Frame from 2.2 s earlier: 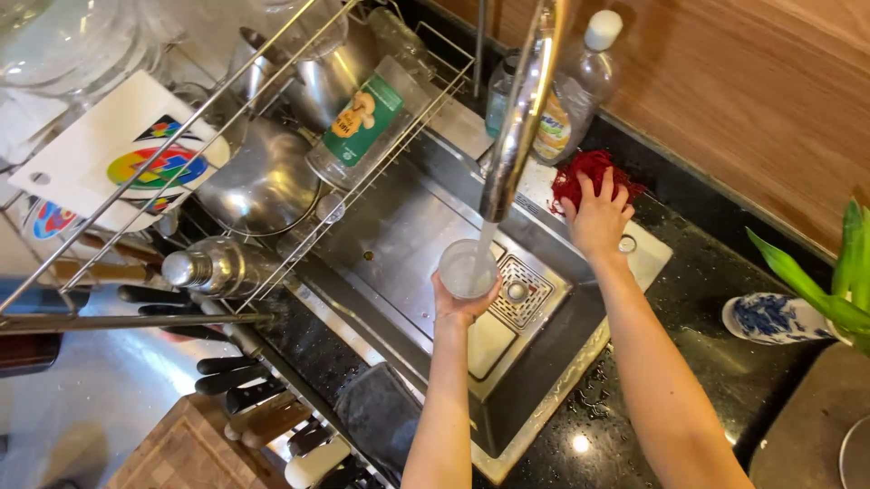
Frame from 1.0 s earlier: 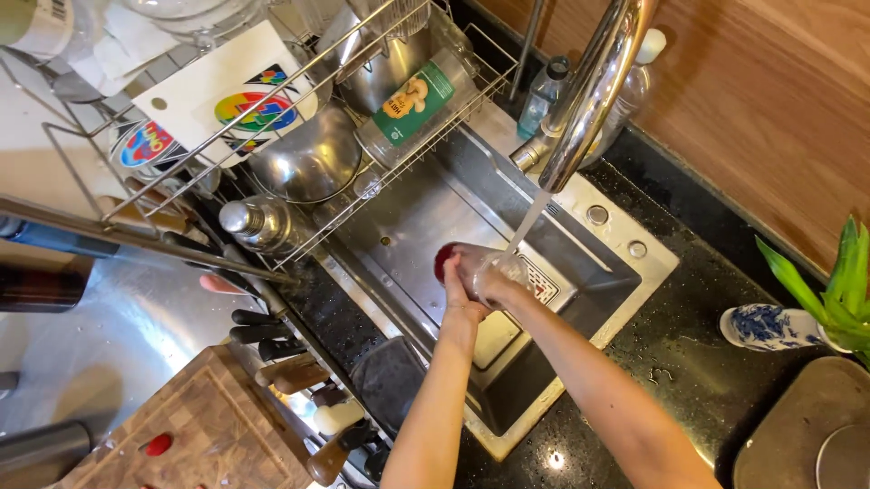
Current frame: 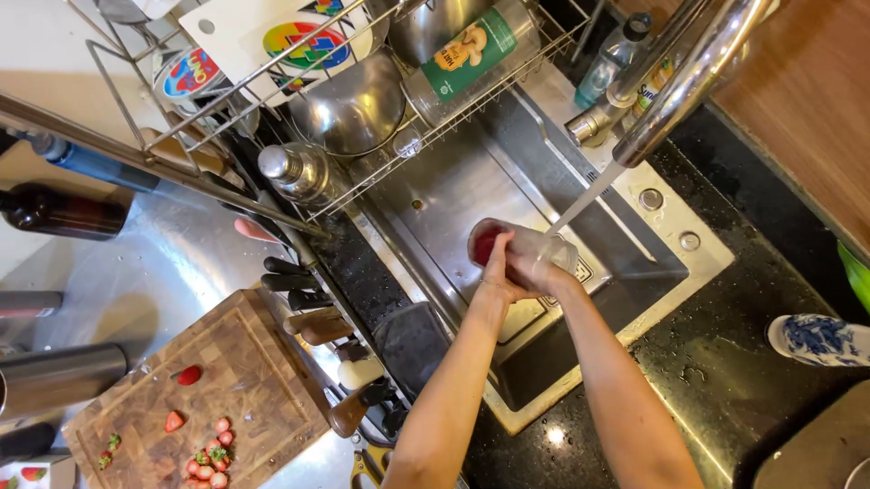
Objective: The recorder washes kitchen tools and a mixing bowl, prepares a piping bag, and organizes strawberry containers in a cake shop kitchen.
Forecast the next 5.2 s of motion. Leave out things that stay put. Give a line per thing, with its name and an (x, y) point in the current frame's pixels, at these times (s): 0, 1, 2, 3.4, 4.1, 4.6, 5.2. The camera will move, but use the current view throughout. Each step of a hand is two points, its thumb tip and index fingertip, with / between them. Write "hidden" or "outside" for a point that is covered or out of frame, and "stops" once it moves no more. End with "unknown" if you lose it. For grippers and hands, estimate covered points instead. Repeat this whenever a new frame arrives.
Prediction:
clear plastic cup: (522, 253) (483, 232) (505, 258) (500, 239) (474, 204) (531, 244) (529, 249)
red mesh scrubber: (488, 246) (542, 269) (537, 258) (485, 231) (534, 282) (532, 204) (565, 232)
left hand: (511, 233)/(522, 255) (503, 246)/(448, 230) (488, 233)/(511, 246) (502, 226)/(491, 241) (473, 171)/(420, 183) (553, 269)/(513, 207) (545, 279)/(509, 216)
right hand: (500, 259)/(494, 257) (543, 258)/(556, 261) (517, 262)/(531, 257) (496, 234)/(486, 233) (549, 274)/(538, 262) (519, 202)/(535, 196) (555, 202)/(557, 208)

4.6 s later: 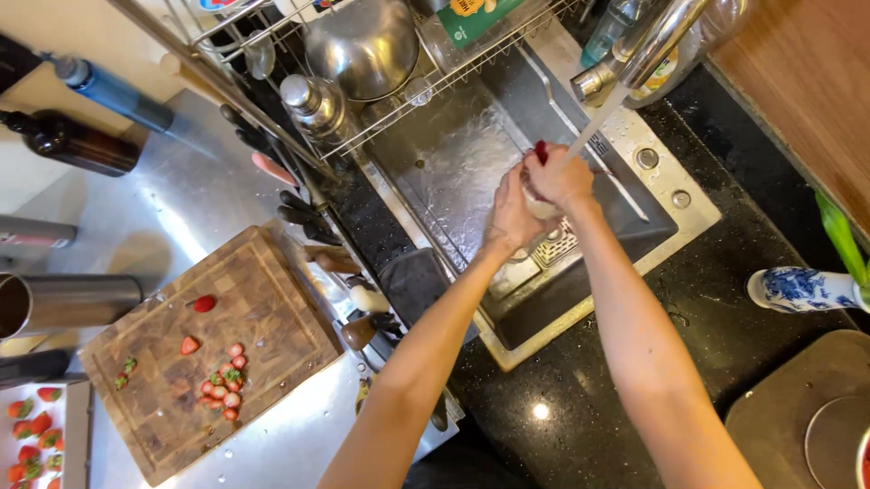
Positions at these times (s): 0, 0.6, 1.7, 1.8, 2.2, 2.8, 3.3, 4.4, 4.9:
clear plastic cup: (538, 194) (537, 197) (534, 217) (530, 211) (498, 180) (442, 106) (435, 41) outside outside
red mesh scrubber: (542, 153) (572, 184) (683, 153) stops
clear jar with green label: (476, 19) (476, 19) (476, 19) (476, 19) (476, 19) (476, 19) outside outside outside
yellow-handled scissors: (364, 391) (364, 391) (364, 391) (364, 391) (364, 391) (364, 391) (364, 391) (364, 391) (387, 386)
left hand: (558, 221)/(523, 159) (550, 229)/(518, 167) (485, 214)/(525, 218) (489, 201)/(510, 214) (535, 207)/(485, 142) (469, 140)/(390, 68) (469, 82)/(390, 3) (551, 208)/(546, 131) (307, 420)/(300, 412)
right hand: (529, 155)/(544, 151) (563, 157)/(564, 165) (532, 218)/(588, 183) (549, 201)/(582, 188) (620, 114)/(580, 107) (521, 18)/outside outside (572, 213)/(582, 195) (395, 406)/(403, 386)

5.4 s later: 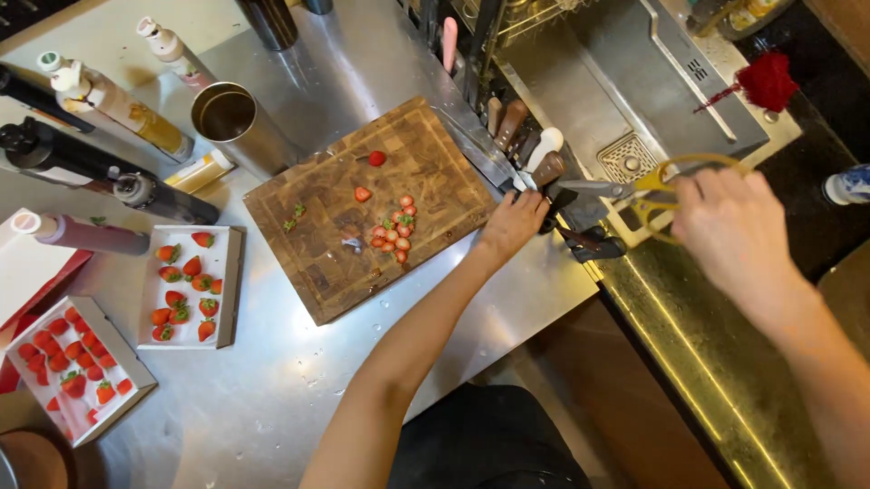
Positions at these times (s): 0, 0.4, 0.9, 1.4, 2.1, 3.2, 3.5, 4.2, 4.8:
yellow-handled scissors: (650, 193) (615, 192) (613, 191) (575, 197) stops
black-handled knife: (495, 166) (508, 183) (413, 50) outside outside hidden hidden hidden hidden
white tray of leafy strawberries: (188, 287) (188, 287) (188, 287) (188, 287) (188, 287) (188, 287) (226, 256) (224, 299) (260, 304)
red strawberry box lid: (27, 265) (27, 265) (27, 265) (27, 265) (27, 265) (27, 265) (27, 265) (27, 265) outside
left hand: (529, 216)/(540, 203) (523, 226)/(543, 187) (453, 47)/outside outside outside (269, 210)/(246, 208) (223, 308)/(229, 315) (190, 343)/(198, 357) outside
right hand: (682, 215)/(685, 194) (650, 215)/(638, 203) (640, 219)/(647, 213) (623, 118)/(613, 101) (483, 3)/outside (424, 102)/(415, 83) (347, 293)/(340, 278) (260, 314)/(273, 281) (300, 304)/(307, 283)

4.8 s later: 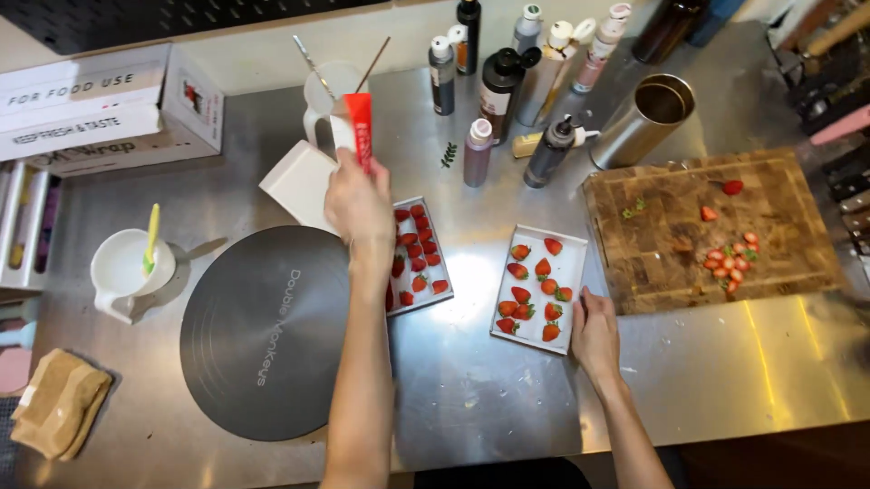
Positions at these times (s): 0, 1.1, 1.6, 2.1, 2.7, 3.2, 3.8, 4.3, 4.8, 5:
white tray of leafy strawberries: (538, 289) (533, 297) (526, 311) hidden hidden hidden hidden hidden hidden hidden
white tray of tightly packed strawberries: (416, 255) (416, 255) (402, 258) (402, 256) (524, 318) (524, 319) (525, 333) (526, 298) hidden hidden
red strawberry box lid: (353, 133) (541, 297) (528, 325) (520, 282) (520, 282) (520, 282) (520, 282) hidden hidden hidden
red strawberry box lid: (302, 183) (302, 183) (302, 183) (300, 168) (487, 288) (528, 279) (524, 323) (527, 291) (554, 308) (506, 351)
left hand: (373, 162)/(357, 163) (497, 328)/(485, 331) (390, 212)/(384, 207) (340, 148)/(328, 148) (438, 314)/(446, 305) (490, 295)/(475, 285) (496, 362)/(483, 356) (498, 327)/(482, 312) (526, 334)/(519, 313) (459, 384)/(480, 372)
right hand: (580, 306)/(589, 290) (564, 351)/(562, 344) (545, 331)/(555, 311) (442, 263)/(449, 263) (569, 332)/(566, 322) (562, 293)/(569, 279) (559, 343)/(566, 332) (556, 326)/(567, 314) (596, 341)/(598, 313) (699, 426)/(668, 410)

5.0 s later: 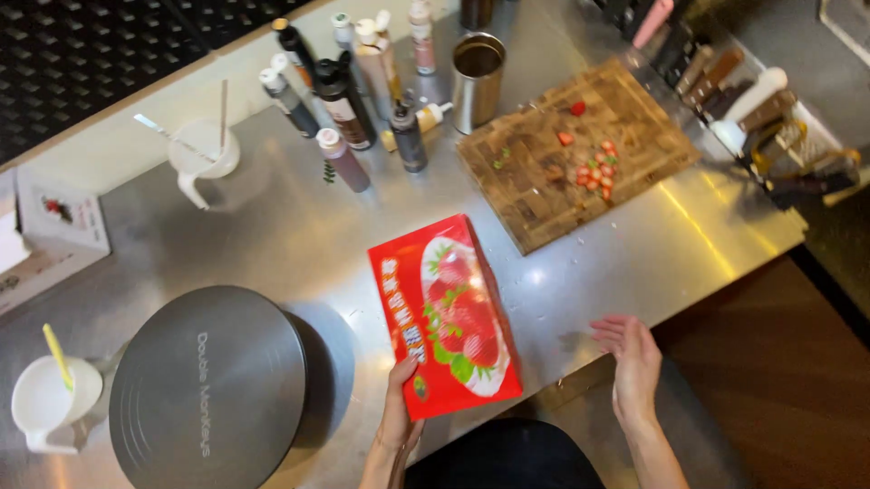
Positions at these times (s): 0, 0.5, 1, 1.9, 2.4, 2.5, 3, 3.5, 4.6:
red strawberry box lid: (443, 316) (404, 421) (599, 472) hidden hidden hidden hidden hidden hidden
steel fridge door: hidden (675, 369) outside outside outside outside outside outside hidden
steel mixing bowl with cream: hidden hidden (721, 341) (721, 341) (646, 296) (650, 298) outside outside outside
green spatula: hidden hidden hidden (614, 282) (614, 282) (618, 281) (700, 475) outside hidden
left hand: (409, 361)/(431, 346) outside/(382, 483) outside (473, 322)/(483, 319) (572, 294)/(570, 292) (576, 293)/(571, 288) (625, 444)/(621, 433) outside unknown
right hand: (632, 318)/(608, 317) (555, 393)/(564, 385) (806, 481)/outside (826, 477)/outside (815, 467)/outside (825, 471)/outside outside/(837, 482) outside unknown

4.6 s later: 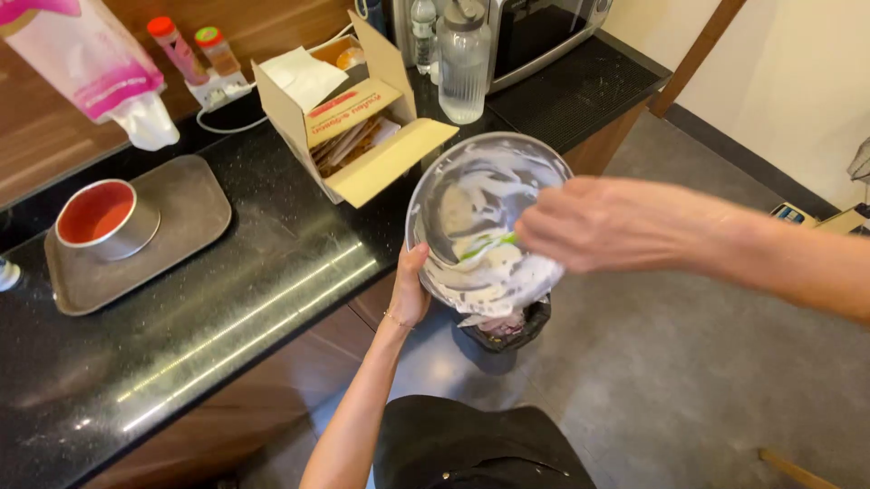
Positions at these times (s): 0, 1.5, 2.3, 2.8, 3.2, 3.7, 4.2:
steel mixing bowl with cream: (489, 224) (545, 104) (477, 65) (495, 65) (489, 91) (457, 105) (430, 108)
green spatula: (495, 244) (620, 44) (574, 43) outside (547, 158) (557, 128) (575, 183)
left hand: (425, 245)/(435, 212) (568, 120)/(535, 32) (507, 64)/(429, 22) (505, 101)/(442, 26) (503, 100)/(434, 58) (458, 134)/(411, 115) (437, 140)/(381, 123)
right hand: (561, 218)/(527, 207) (680, 6)/outside (647, 32)/(648, 14) outside (591, 159)/(574, 157) (587, 153)/(559, 161) (630, 200)/(611, 176)

